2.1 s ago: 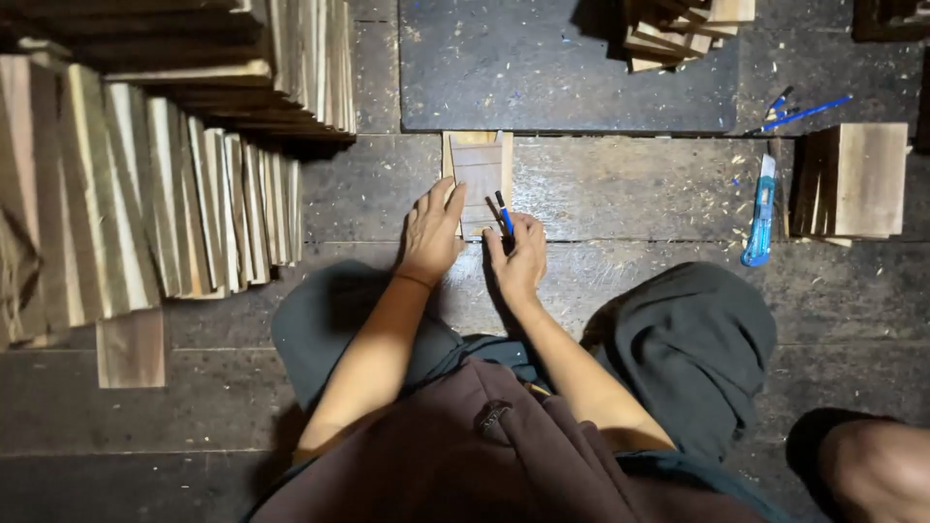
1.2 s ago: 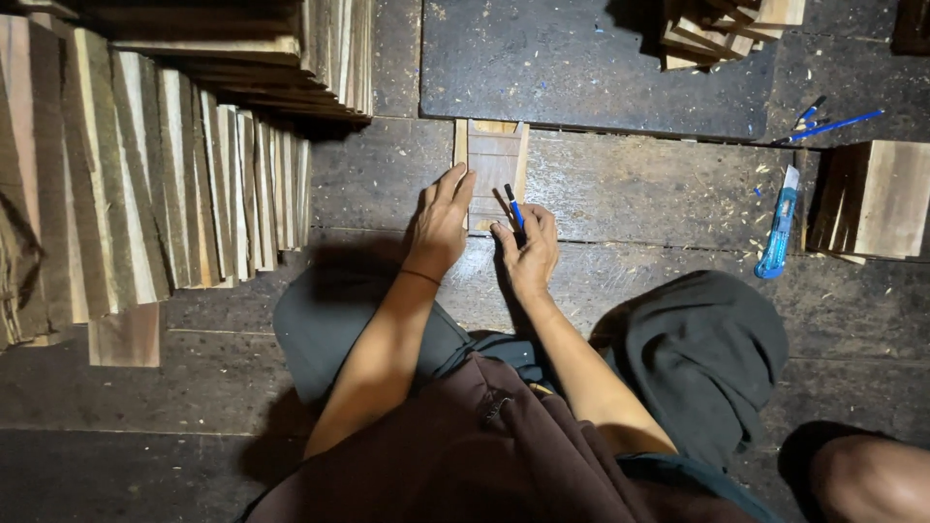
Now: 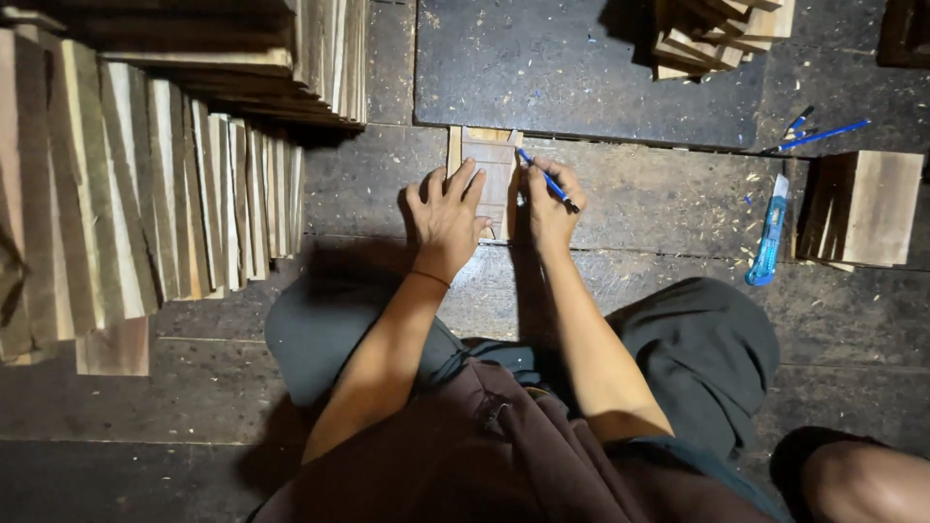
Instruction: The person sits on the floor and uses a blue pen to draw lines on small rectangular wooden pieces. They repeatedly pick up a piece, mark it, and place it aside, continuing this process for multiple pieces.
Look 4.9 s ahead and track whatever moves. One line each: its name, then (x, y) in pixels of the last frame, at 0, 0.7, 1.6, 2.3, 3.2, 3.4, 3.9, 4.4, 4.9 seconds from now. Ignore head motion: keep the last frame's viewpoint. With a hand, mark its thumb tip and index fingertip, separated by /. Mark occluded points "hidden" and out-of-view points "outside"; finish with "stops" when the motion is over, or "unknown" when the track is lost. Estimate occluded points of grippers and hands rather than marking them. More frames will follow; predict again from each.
blue pencil: (548, 180) (540, 248) (515, 268) (455, 204) (454, 259) (453, 273) (467, 302) (541, 211) (513, 144)
left hand: (488, 222)/(482, 175) (486, 220)/(481, 174) (481, 180)/(483, 182) (484, 154)/(517, 35) (459, 128)/(530, 34) (481, 161)/(530, 36) (470, 142)/(533, 38) (479, 173)/(472, 177) (483, 213)/(477, 163)
right hand: (534, 167)/(538, 163) (520, 228)/(520, 235) (493, 255)/(488, 252) (456, 180)/(454, 165) (443, 206)/(441, 168) (449, 245)/(451, 243) (478, 304)/(467, 291) (514, 196)/(517, 194) (484, 136)/(491, 131)

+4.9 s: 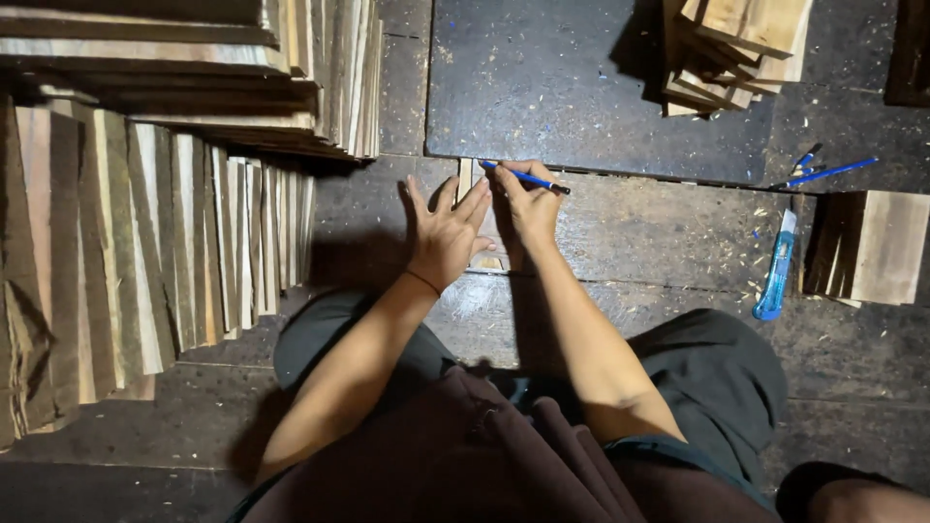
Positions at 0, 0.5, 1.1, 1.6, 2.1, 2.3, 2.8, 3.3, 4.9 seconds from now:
blue pencil: (525, 177) (522, 159) (531, 124) (532, 121) (505, 134) (505, 185) (512, 302) (488, 322) (466, 229)
left hand: (493, 244)/(489, 194) (493, 242)/(486, 196) (494, 239)/(487, 196) (501, 245)/(492, 195) (501, 244)/(493, 196) (495, 237)/(490, 198) (485, 244)/(491, 196) (485, 239)/(491, 191) (508, 215)/(495, 177)
right hand: (496, 169)/(503, 164) (490, 159)/(492, 156) (509, 146)/(507, 141) (516, 155)/(515, 148) (511, 160)/(523, 152) (514, 181)/(500, 171) (497, 287)/(495, 290) (469, 301)/(468, 305) (467, 294)/(468, 287)

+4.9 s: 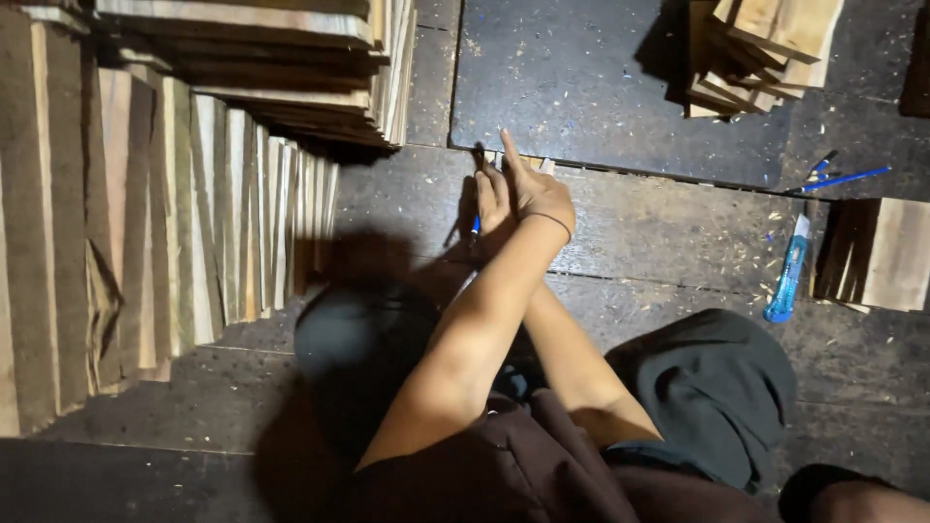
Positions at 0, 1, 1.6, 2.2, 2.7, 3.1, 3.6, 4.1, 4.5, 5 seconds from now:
blue pencil: (477, 225) hidden (499, 226) (558, 248) (564, 245) (561, 242) (562, 259) (718, 113) (735, 20) (648, 267)
thin tapered template with lines: hidden (521, 201) (521, 210) (580, 223) (584, 230) (581, 222) (586, 234) stops
pale rectangular wooden piece: (523, 166) (523, 166) (523, 166) (516, 257) (139, 475) (108, 337) (113, 321) (131, 347) stops
tan rectangular wooden piece with dark streak: (783, 25) (783, 25) (783, 25) (783, 25) (783, 25) (783, 25) (783, 25) (783, 25) outside (604, 218)
left hand: (521, 212)/(510, 175) (566, 199)/(528, 185) (444, 218)/(429, 180) (532, 270)/(494, 192) (206, 484)/(129, 401) (175, 353)/(81, 305) (171, 334)/(82, 289) (303, 405)/(298, 399) (484, 261)/(501, 246) (484, 227)/(467, 187)
right hand: (476, 290)/(477, 282) (490, 316)/(495, 316) (490, 245)/(537, 211) (555, 257)/(595, 236) (562, 252)/(601, 236) (558, 246)/(604, 243) (559, 268)/(595, 259) (700, 111)/(780, 102) (713, 23)/(790, 13) (677, 244)/(606, 247)

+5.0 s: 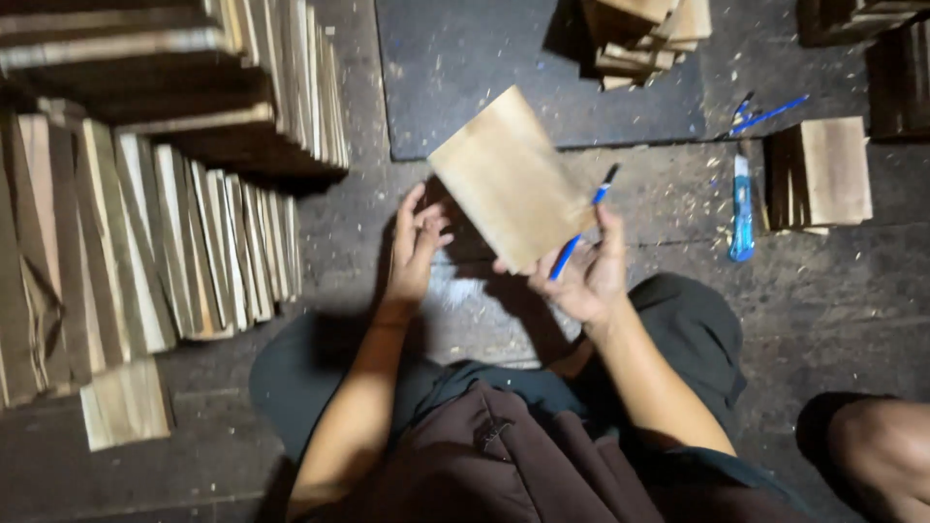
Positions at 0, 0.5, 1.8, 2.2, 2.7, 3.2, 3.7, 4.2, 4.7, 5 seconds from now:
blue pencil: (583, 224) (571, 231) (557, 214) (556, 208) (491, 216) (498, 233) (497, 237) (501, 227) stops
thin tapered template with lines: (541, 217) (541, 217) (542, 213) (537, 211) (471, 210) (473, 206) stops
tan rectangular wooden piece with dark streak: (513, 179) (493, 274) (468, 224) (470, 208) stops
left hand: (437, 226)/(416, 195) (468, 273)/(466, 281) (472, 286)/(461, 213) (482, 269)/(456, 199) (456, 244)/(445, 202) (474, 257)/(454, 201) stops
right hand: (602, 197)/(542, 215) (519, 256)/(531, 235) (532, 249)/(567, 245) (524, 253)/(559, 240) (465, 251)/(499, 236) (487, 257)/(501, 238) (488, 254)/(500, 233) (488, 254)/(503, 222) stops

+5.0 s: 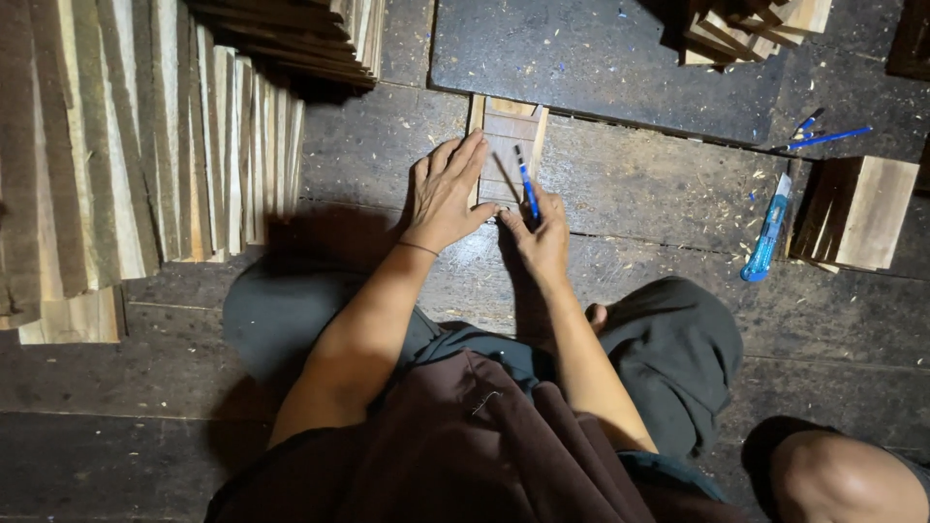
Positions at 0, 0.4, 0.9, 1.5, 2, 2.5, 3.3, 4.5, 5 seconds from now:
blue pencil: (527, 185) (644, 192) (576, 156) (558, 227) (565, 228) (570, 226) (588, 258) (459, 182) (457, 170)
left hand: (494, 211)/(486, 144) (503, 207)/(503, 161) (501, 206)/(503, 159) (502, 204)/(502, 159) (503, 205)/(504, 158) (503, 205)/(503, 159) (503, 196)/(504, 160) (508, 129)/(536, 9) (509, 131)/(534, 10)
right hand: (506, 211)/(531, 181) (610, 185)/(591, 187) (552, 130)/(559, 124) (539, 197)/(537, 196) (535, 211)/(539, 220) (539, 203)/(543, 209) (551, 236)/(553, 235) (474, 150)/(472, 129) (481, 151)/(475, 128)

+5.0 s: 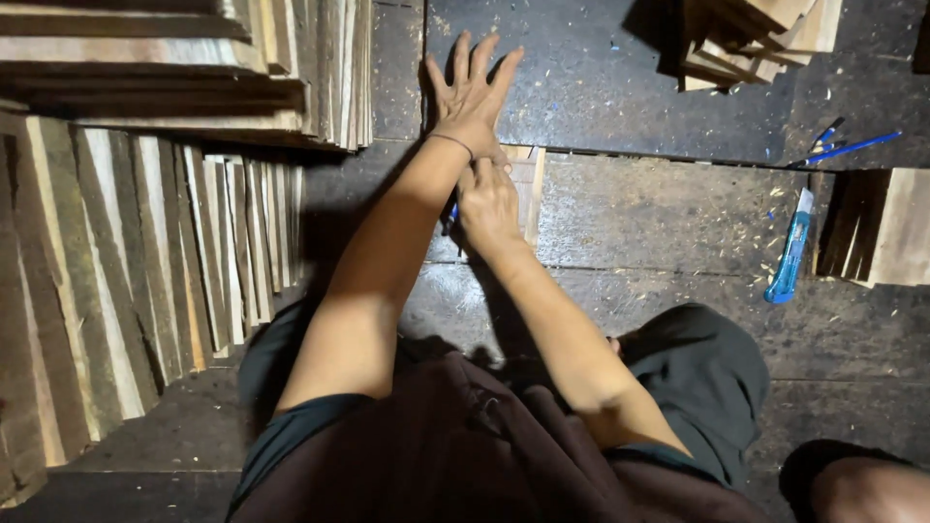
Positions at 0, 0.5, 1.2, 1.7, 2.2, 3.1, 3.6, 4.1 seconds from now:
blue pencil: (453, 214) (452, 218) (461, 307) (595, 253) (539, 167) (533, 126) (545, 91) (576, 223)
left hand: (503, 170)/(518, 52) (504, 172)/(516, 50) (504, 176)/(524, 55) (502, 194)/(501, 176) (496, 239)/(496, 195) (506, 235)/(498, 186) (485, 210)/(495, 179) (496, 230)/(502, 190)
right hand: (477, 192)/(468, 171) (469, 205)/(463, 176) (481, 286)/(468, 263) (562, 229)/(563, 224) (508, 160)/(514, 151) (496, 139)/(501, 136) (522, 131)/(526, 126) (544, 196)/(548, 194)

